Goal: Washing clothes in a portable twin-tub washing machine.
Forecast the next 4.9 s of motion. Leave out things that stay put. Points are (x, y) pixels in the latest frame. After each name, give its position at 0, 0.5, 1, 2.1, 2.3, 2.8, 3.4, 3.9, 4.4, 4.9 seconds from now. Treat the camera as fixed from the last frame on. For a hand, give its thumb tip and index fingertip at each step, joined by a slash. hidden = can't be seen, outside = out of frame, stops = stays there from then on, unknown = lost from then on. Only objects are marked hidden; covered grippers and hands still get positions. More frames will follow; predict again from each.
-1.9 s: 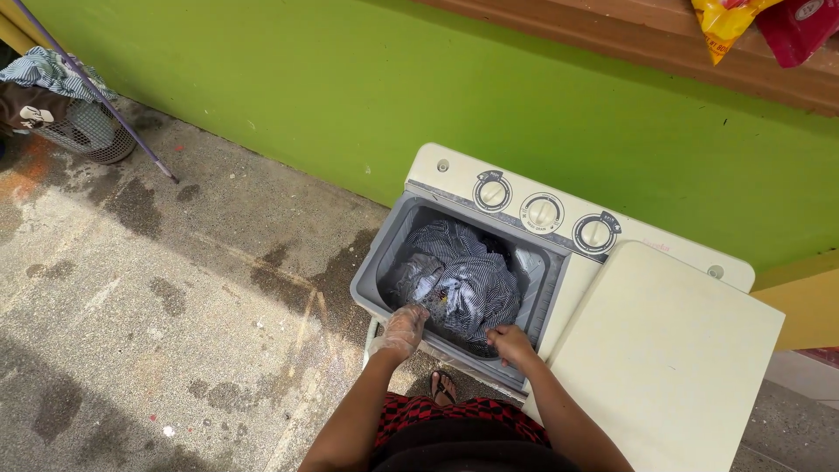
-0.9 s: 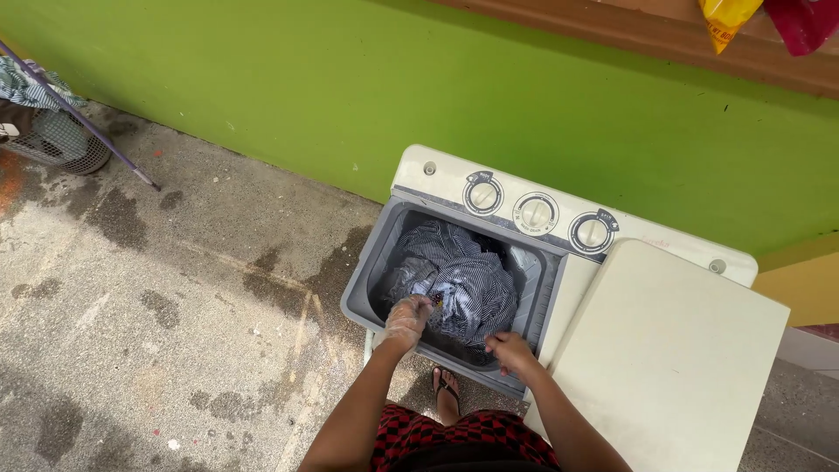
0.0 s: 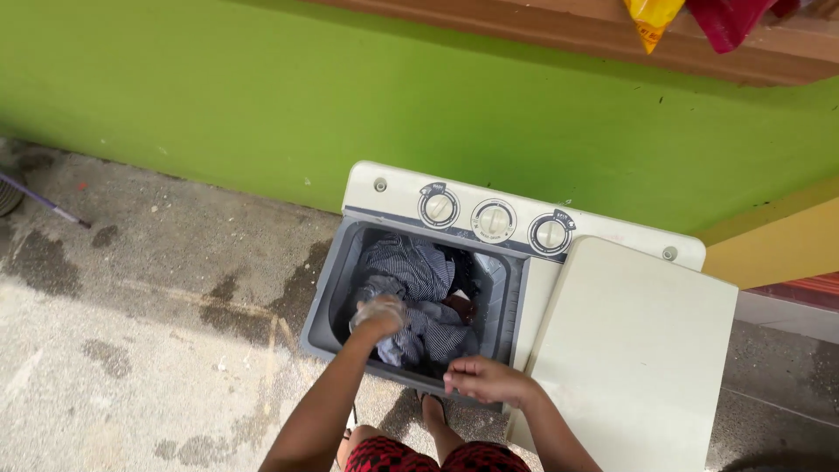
dark blue striped garment: (413, 302) (394, 310) (405, 314) stops
white cycle selector knob: (493, 220) (493, 220) (493, 220) (493, 220) (493, 220) (474, 225) (474, 224) (473, 235) stops
left hand: (409, 320)/(400, 309) (375, 354)/(366, 338) (368, 334)/(365, 326) (377, 331)/(382, 327) (397, 331)/(400, 325) (368, 343)/(375, 340) (363, 335)/(375, 334) (356, 332)/(369, 329) (355, 341)/(360, 334) (345, 355)/(347, 342)
right hand: (447, 380)/(451, 395) (449, 367)/(450, 383) (430, 366)/(435, 383) (432, 330)/(432, 336) (442, 304)/(441, 308) (471, 230)/(484, 227) (480, 226)/(473, 215) (440, 334)/(436, 324) (429, 375)/(435, 382) (422, 428)/(434, 435)

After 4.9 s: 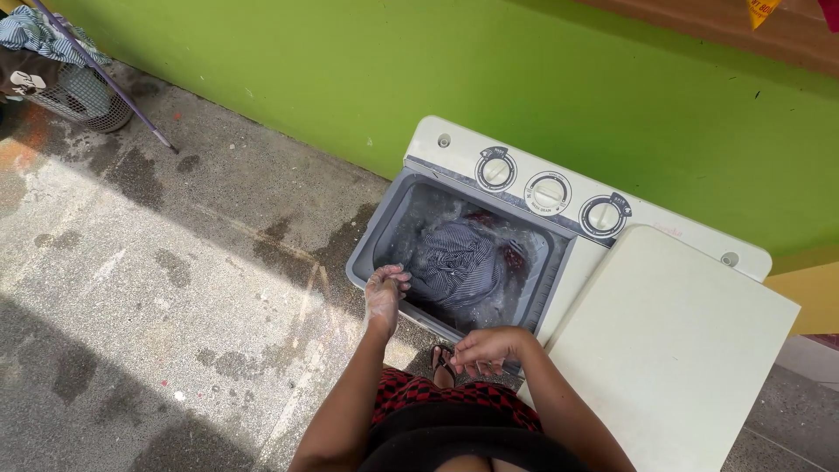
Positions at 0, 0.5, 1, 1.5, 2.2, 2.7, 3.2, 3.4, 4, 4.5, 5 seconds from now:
left hand: (396, 281)/(400, 269) (387, 275)/(390, 265) (414, 289)/(423, 283) (425, 283)/(433, 277) (402, 302)/(407, 299) (409, 305)/(411, 287) (400, 304)/(407, 286) (397, 309)/(403, 291) (405, 316)/(408, 300) (362, 310)/(370, 303) (204, 301)/(221, 291)
right hand: (453, 362)/(462, 373) (457, 360)/(465, 372) (475, 295)/(471, 301) (473, 296)/(468, 300) (457, 326)/(459, 330) (454, 314)/(460, 322) (454, 319)/(465, 317) (455, 319)/(466, 315) (458, 323)/(469, 319) (416, 308)/(425, 310) (264, 254)/(265, 262)

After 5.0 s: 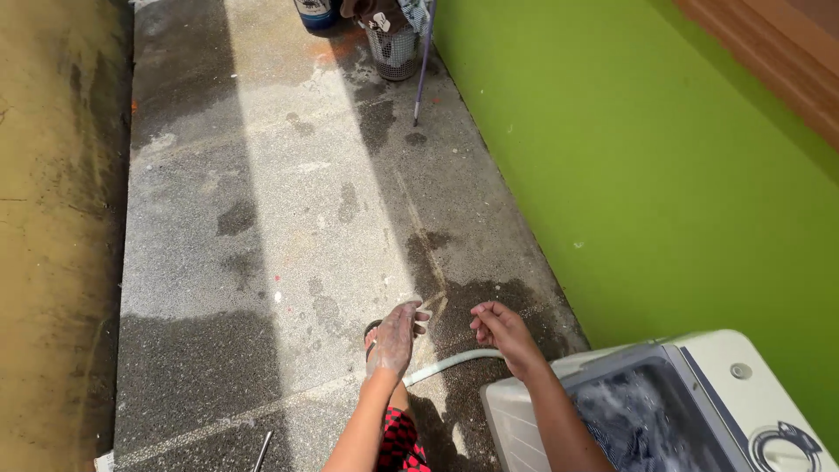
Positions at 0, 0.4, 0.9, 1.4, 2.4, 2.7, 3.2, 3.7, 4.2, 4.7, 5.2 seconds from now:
light blue and white striped garment: (416, 10) (416, 10) (416, 10) (416, 10) (414, 40) (406, 38) (413, 44) (405, 54) stops
small lilac garment: hidden hidden (434, 3) (434, 3) (437, 35) (446, 13) outside outside outside outside outside
left hand: (411, 306)/(421, 304) (355, 174)/(367, 177) (369, 61)/(376, 69) (350, 24)/(354, 32) outside outside outside outside outside outside outside
right hand: (482, 313)/(474, 316) (436, 176)/(430, 180) (421, 53)/(416, 58) (410, 3)/(410, 9) (431, 40)/(437, 46) (441, 13)/(450, 20) outside outside outside (378, 26)/(385, 32) (372, 164)/(372, 176)

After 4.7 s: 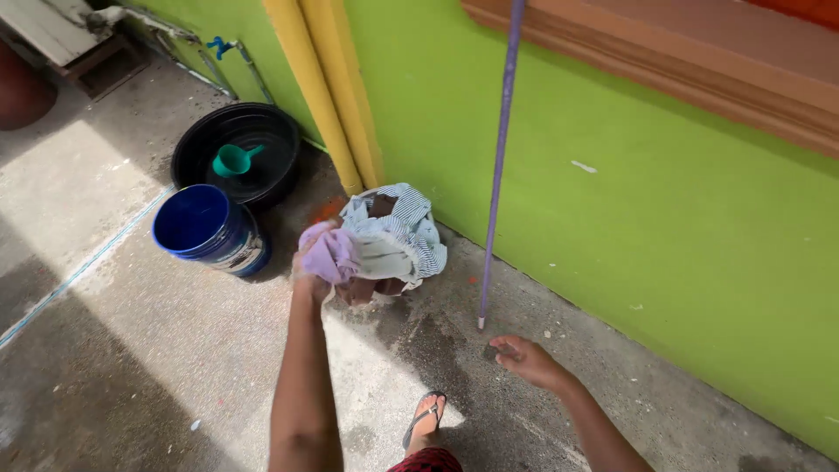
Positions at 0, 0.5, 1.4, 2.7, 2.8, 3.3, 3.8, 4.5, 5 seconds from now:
small lilac garment: (329, 253) (195, 109) outside outside stops
left hand: (315, 237)/(314, 221) (284, 153)/(287, 137) outside outside outside outside outside outside outside
right hand: (497, 353)/(494, 338) outside outside outside outside outside outside outside outside

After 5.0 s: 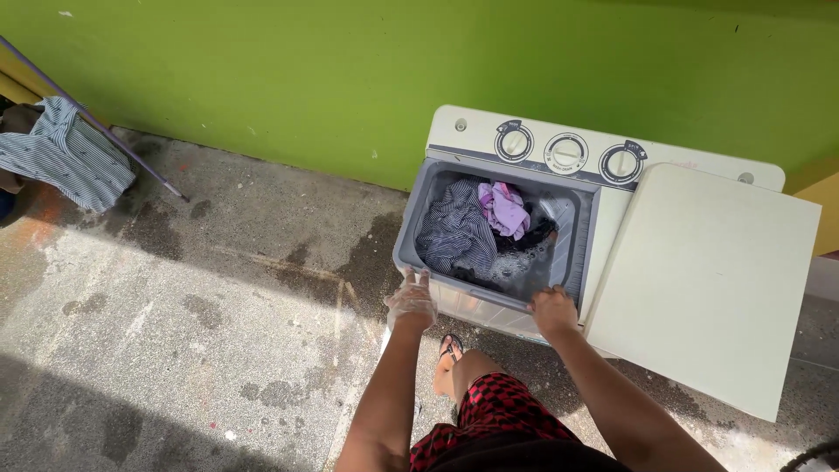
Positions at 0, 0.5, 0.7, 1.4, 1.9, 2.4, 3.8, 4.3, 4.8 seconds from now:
left hand: (427, 303)/(423, 266) (432, 300)/(424, 266) (431, 298)/(424, 267) (431, 303)/(430, 278) (435, 302)/(425, 271) (422, 292)/(424, 269) (419, 302)/(424, 285) (415, 297)/(411, 283) (414, 299)/(415, 285)

